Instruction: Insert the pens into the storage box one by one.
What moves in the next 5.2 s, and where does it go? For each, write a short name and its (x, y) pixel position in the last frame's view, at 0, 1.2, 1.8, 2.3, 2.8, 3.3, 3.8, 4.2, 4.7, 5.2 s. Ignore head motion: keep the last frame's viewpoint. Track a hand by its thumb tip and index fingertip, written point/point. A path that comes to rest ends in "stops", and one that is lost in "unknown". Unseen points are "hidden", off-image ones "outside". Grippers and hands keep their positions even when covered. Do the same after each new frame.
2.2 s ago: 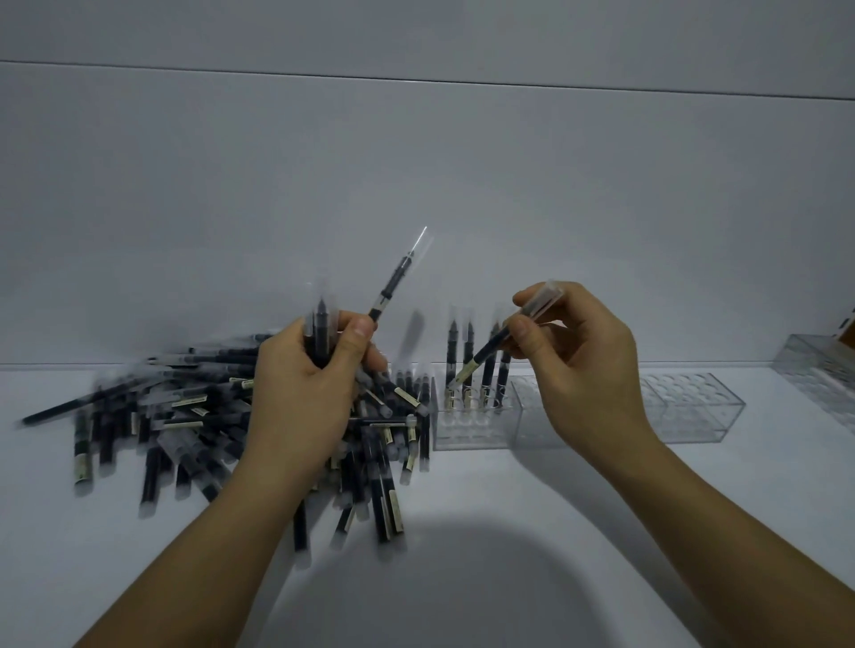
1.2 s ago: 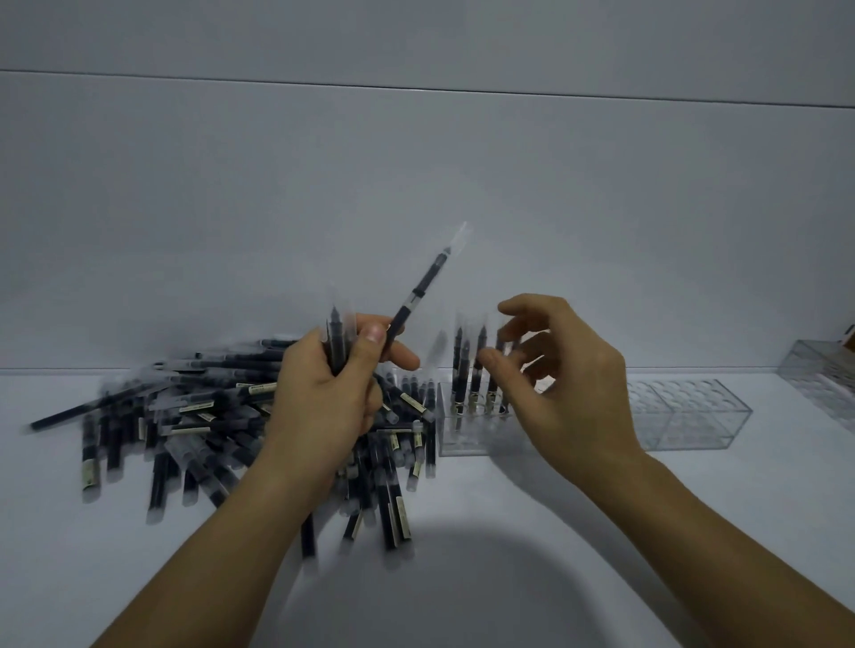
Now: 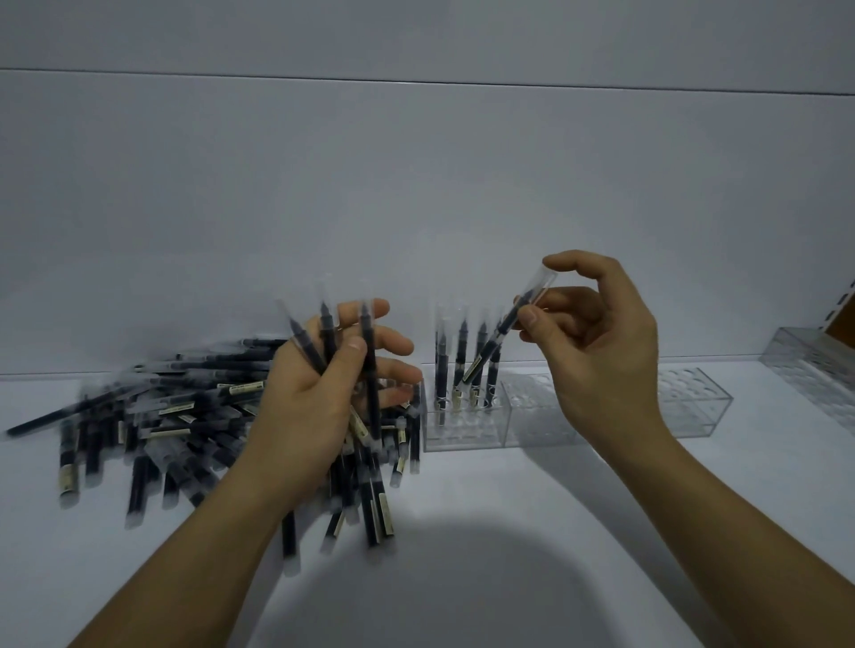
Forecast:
small bunch of black pens: (334, 358) (357, 368) (370, 360) (360, 354) (363, 360) (380, 367) hidden hidden hidden hidden
black pen with clear cap: (502, 330) hidden (464, 376) stops
black pen with clear cap: (370, 361) (426, 369) (532, 323) (517, 335) (485, 365) (479, 377) stops
black pen with clear cap: hidden hidden hidden (374, 342) (389, 344) (411, 353) (500, 333) (538, 324) (506, 359) (498, 373)
black pen with clear cap: hidden hidden hidden (351, 350) (353, 352) (372, 363) (392, 356) (401, 363) (394, 362) (405, 361)
left hand: (355, 331)/(389, 306) (418, 358)/(420, 373) (383, 386)/(385, 365) (370, 347)/(381, 326) (381, 345)/(387, 334) (403, 356)/(411, 354) (402, 344)/(429, 333) (412, 359)/(407, 356) (392, 375)/(405, 353) (404, 373)/(415, 347)
right hand: (525, 314)/(546, 268) (457, 358)/(449, 340) (561, 282)/(570, 252) (533, 305)/(551, 264) (492, 333)/(505, 299) (487, 334)/(503, 296) (528, 305)/(550, 264) (548, 299)/(564, 250) (505, 334)/(519, 295) (513, 327)/(524, 302)

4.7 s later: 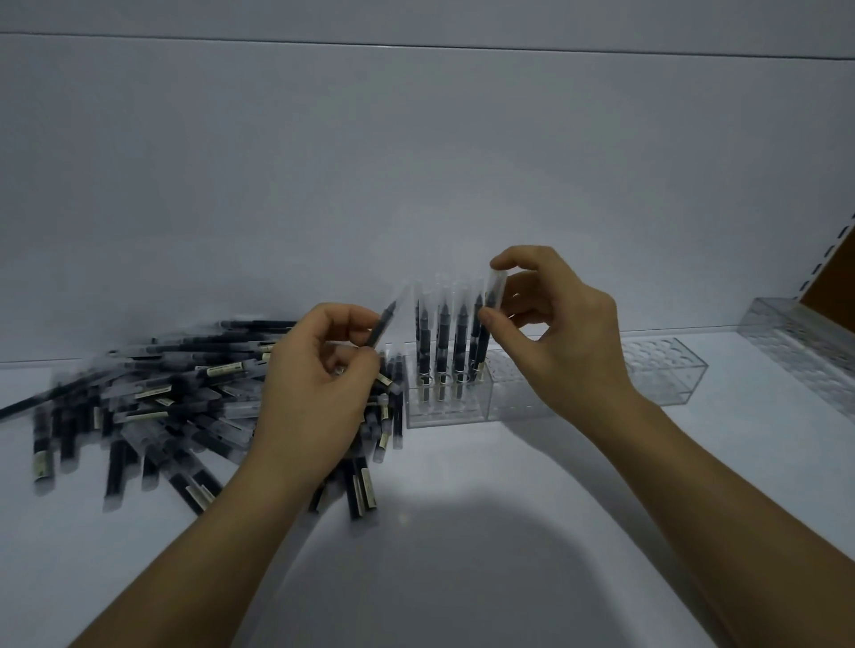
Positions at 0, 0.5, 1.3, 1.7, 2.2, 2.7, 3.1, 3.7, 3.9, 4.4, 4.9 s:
black pen with clear cap: (374, 338) (385, 337) (479, 307) (442, 328) (435, 353) hidden hidden hidden hidden hidden hidden
large bunch of black pens: hidden hidden hidden hidden hidden hidden hidden (196, 388) (214, 378) (216, 376) (220, 372)
left hand: (371, 350)/(383, 327) (383, 348)/(392, 321) (409, 383)/(412, 351) (412, 384)/(415, 359) (411, 388)/(417, 359) (280, 401)/(301, 350) (235, 511)/(329, 355) (176, 456)/(234, 334) (193, 434)/(249, 343) (215, 403)/(227, 368) (221, 402)/(241, 361)
right hand: (484, 307)/(497, 267) (492, 300)/(503, 274) (503, 277)/(527, 246) (448, 299)/(452, 261) (449, 325)/(454, 277) (398, 411)/(388, 410) (387, 438)/(371, 451) (378, 462)/(357, 458) (378, 464)/(356, 452) (379, 462)/(358, 453) (378, 460)/(359, 459)

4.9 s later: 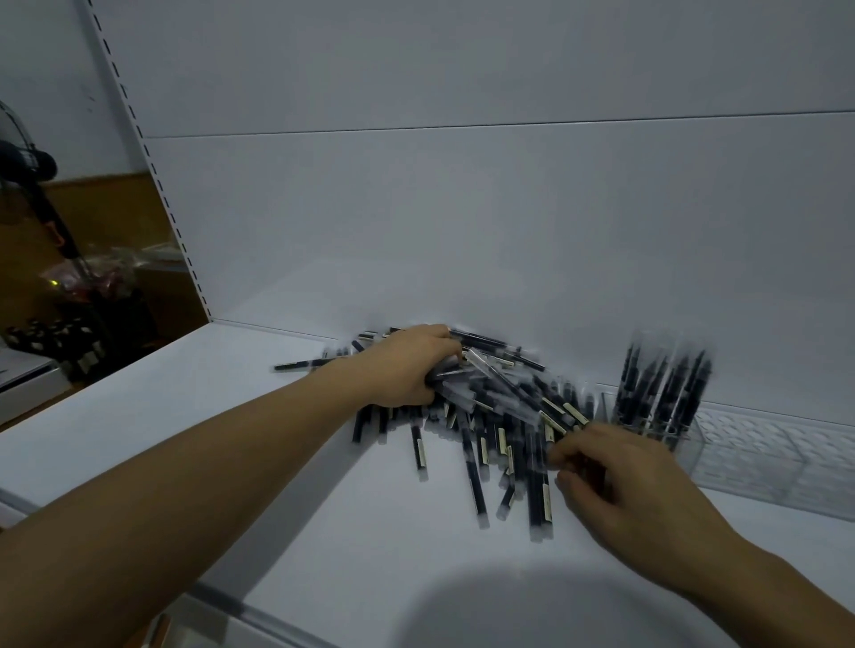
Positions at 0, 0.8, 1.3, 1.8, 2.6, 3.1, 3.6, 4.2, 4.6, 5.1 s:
large bunch of black pens: (434, 370) (397, 251) (415, 249) (480, 302) (466, 328) (530, 341) (546, 357) (566, 366) (595, 382) (570, 367)
black pen with clear cap: hidden hidden hidden (536, 370) (610, 380) (724, 356) (692, 371) (662, 399) hidden hidden
black pen with clear cap: hidden hidden hidden hidden hidden hidden hidden (600, 360) (643, 385) (745, 357)
black pen with clear cap: hidden hidden hidden hidden hidden (532, 283) (555, 301) (585, 312) (634, 338) (611, 328)
left hand: (431, 394)/(450, 365) (425, 242)/(409, 258) (437, 188)/(437, 215) (501, 245)/(498, 258) (470, 281)/(472, 287) (565, 313)/(568, 291) (580, 330)/(576, 326) (600, 348)/(605, 340) (649, 381)/(662, 365) (616, 353)/(617, 345)
right hand: (562, 481)/(547, 473) (565, 470)/(551, 471) (574, 439)/(563, 440) (580, 425)/(569, 424) (661, 385)/(654, 368) (779, 319)/(767, 303) (709, 338)/(707, 307) (672, 364)/(680, 331) (663, 372)/(663, 349) (795, 322)/(788, 309)

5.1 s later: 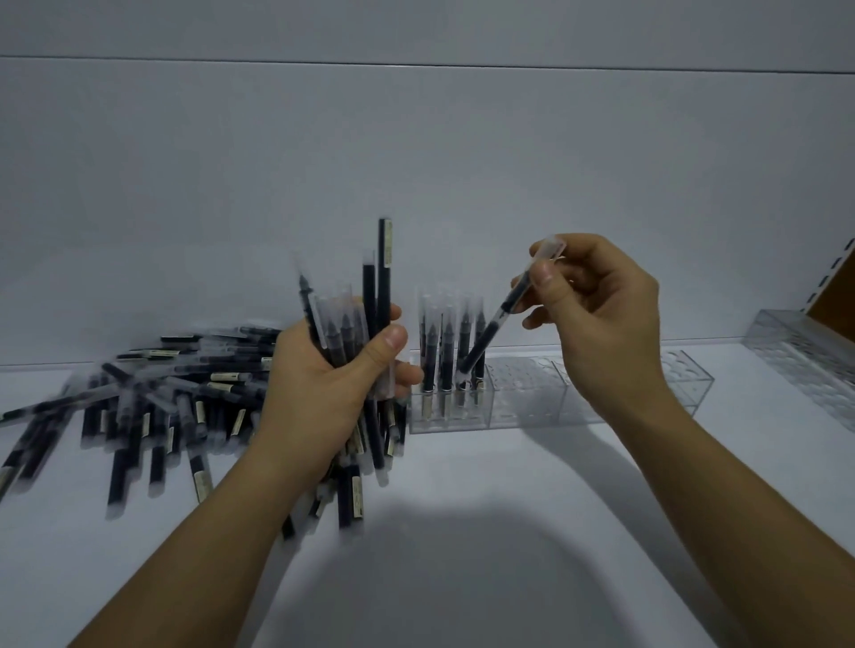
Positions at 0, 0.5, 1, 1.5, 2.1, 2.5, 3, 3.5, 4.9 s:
large bunch of black pens: (350, 350) (349, 349) (374, 371) (363, 361) (351, 354) (351, 356) (351, 359) (387, 373) (423, 388)
black pen with clear cap: (508, 307) (470, 351) hidden hidden hidden hidden hidden hidden hidden
black pen with clear cap: (383, 301) (406, 295) (435, 325) (535, 241) (512, 309) (491, 340) (484, 361) (484, 361) hidden
black pen with clear cap: (369, 321) (373, 322) (403, 341) (393, 342) (402, 338) (403, 340) (408, 338) (515, 237) (502, 330)
left hand: (393, 326)/(397, 316) (394, 322)/(395, 320) (421, 341)/(430, 341) (403, 336)/(417, 327) (406, 323)/(398, 319) (396, 327)/(383, 316) (390, 321)/(388, 330) (433, 351)/(429, 336) (445, 390)/(474, 383)
right hand: (538, 268)/(532, 258) (478, 321)/(485, 287) (477, 327)/(457, 280) (531, 273)/(530, 253) (502, 331)/(529, 226) (488, 336)/(486, 277) (486, 330)/(508, 311) (543, 278)/(549, 266) (502, 324)/(492, 287)

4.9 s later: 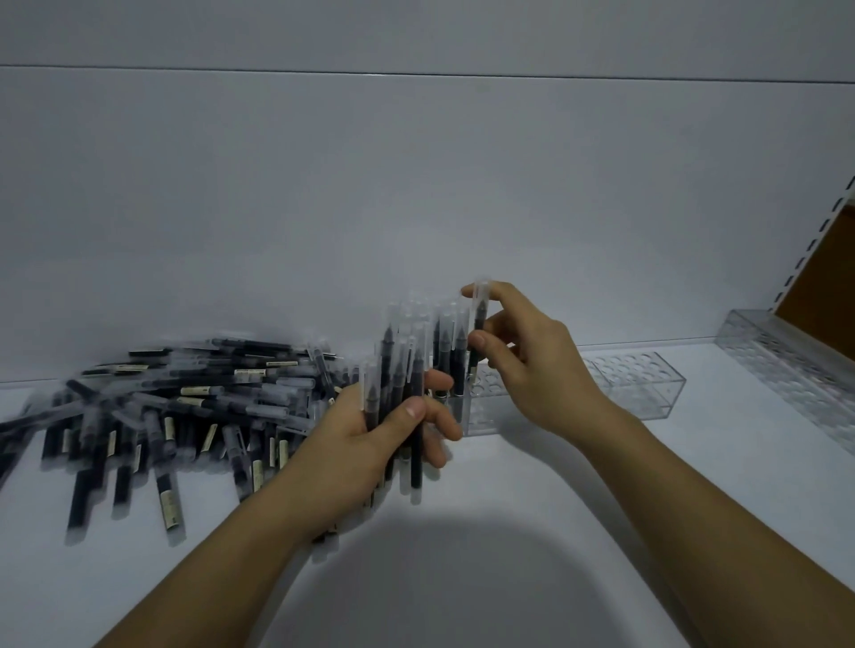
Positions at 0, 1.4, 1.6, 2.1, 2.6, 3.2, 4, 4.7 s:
large bunch of black pens: (395, 398) (374, 397) (367, 386) (362, 382) (379, 383) (370, 384) (354, 377) (398, 394)
black pen with clear cap: (417, 414) (451, 394) (537, 332) (534, 327) (503, 319) (487, 352) stops
black pen with clear cap: hidden (398, 384) (388, 379) (380, 378) (402, 383) (412, 391) (573, 241) (526, 306)
left hand: (418, 399)/(447, 391) (410, 386)/(427, 367) (398, 378)/(415, 365) (391, 375)/(408, 358) (408, 383)/(418, 366) (411, 383)/(411, 371) (391, 359)/(407, 339) (428, 396)/(437, 397)
right hand: (476, 331)/(466, 294) (463, 336)/(475, 351) (539, 279)/(532, 295) (546, 290)/(534, 294) (519, 296)/(505, 287) (500, 298)/(507, 282) (526, 274)/(510, 268) (502, 335)/(504, 326)

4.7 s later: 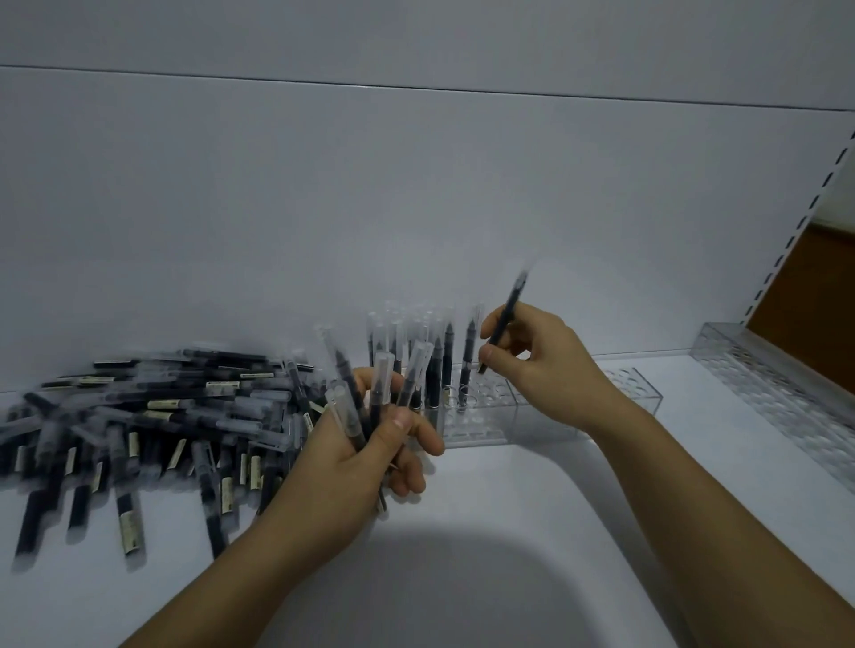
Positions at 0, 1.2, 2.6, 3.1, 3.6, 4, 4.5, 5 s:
large bunch of black pens: (374, 408) (373, 417) (397, 406) (385, 390) (386, 397) (395, 394) (382, 391) (376, 389)
black pen with clear cap: (505, 318) (485, 357) (483, 364) (483, 364) (483, 364) (483, 364) hidden hidden
black pen with clear cap: hidden hidden (442, 379) (418, 366) (437, 360) (497, 325) (459, 354) (450, 372)
left hand: (405, 410)/(415, 411) (399, 426)/(427, 420) (410, 418)/(429, 405) (399, 404)/(407, 408) (407, 407)/(414, 419) (397, 409)/(427, 388) (390, 398)/(406, 384) (386, 395)/(401, 378)
right hand: (482, 347)/(484, 338) (494, 324)/(517, 309) (513, 323)/(508, 328) (524, 310)/(519, 278) (458, 321)/(455, 323) (522, 283)/(518, 271) (459, 331)/(476, 281) (461, 328)/(459, 296)

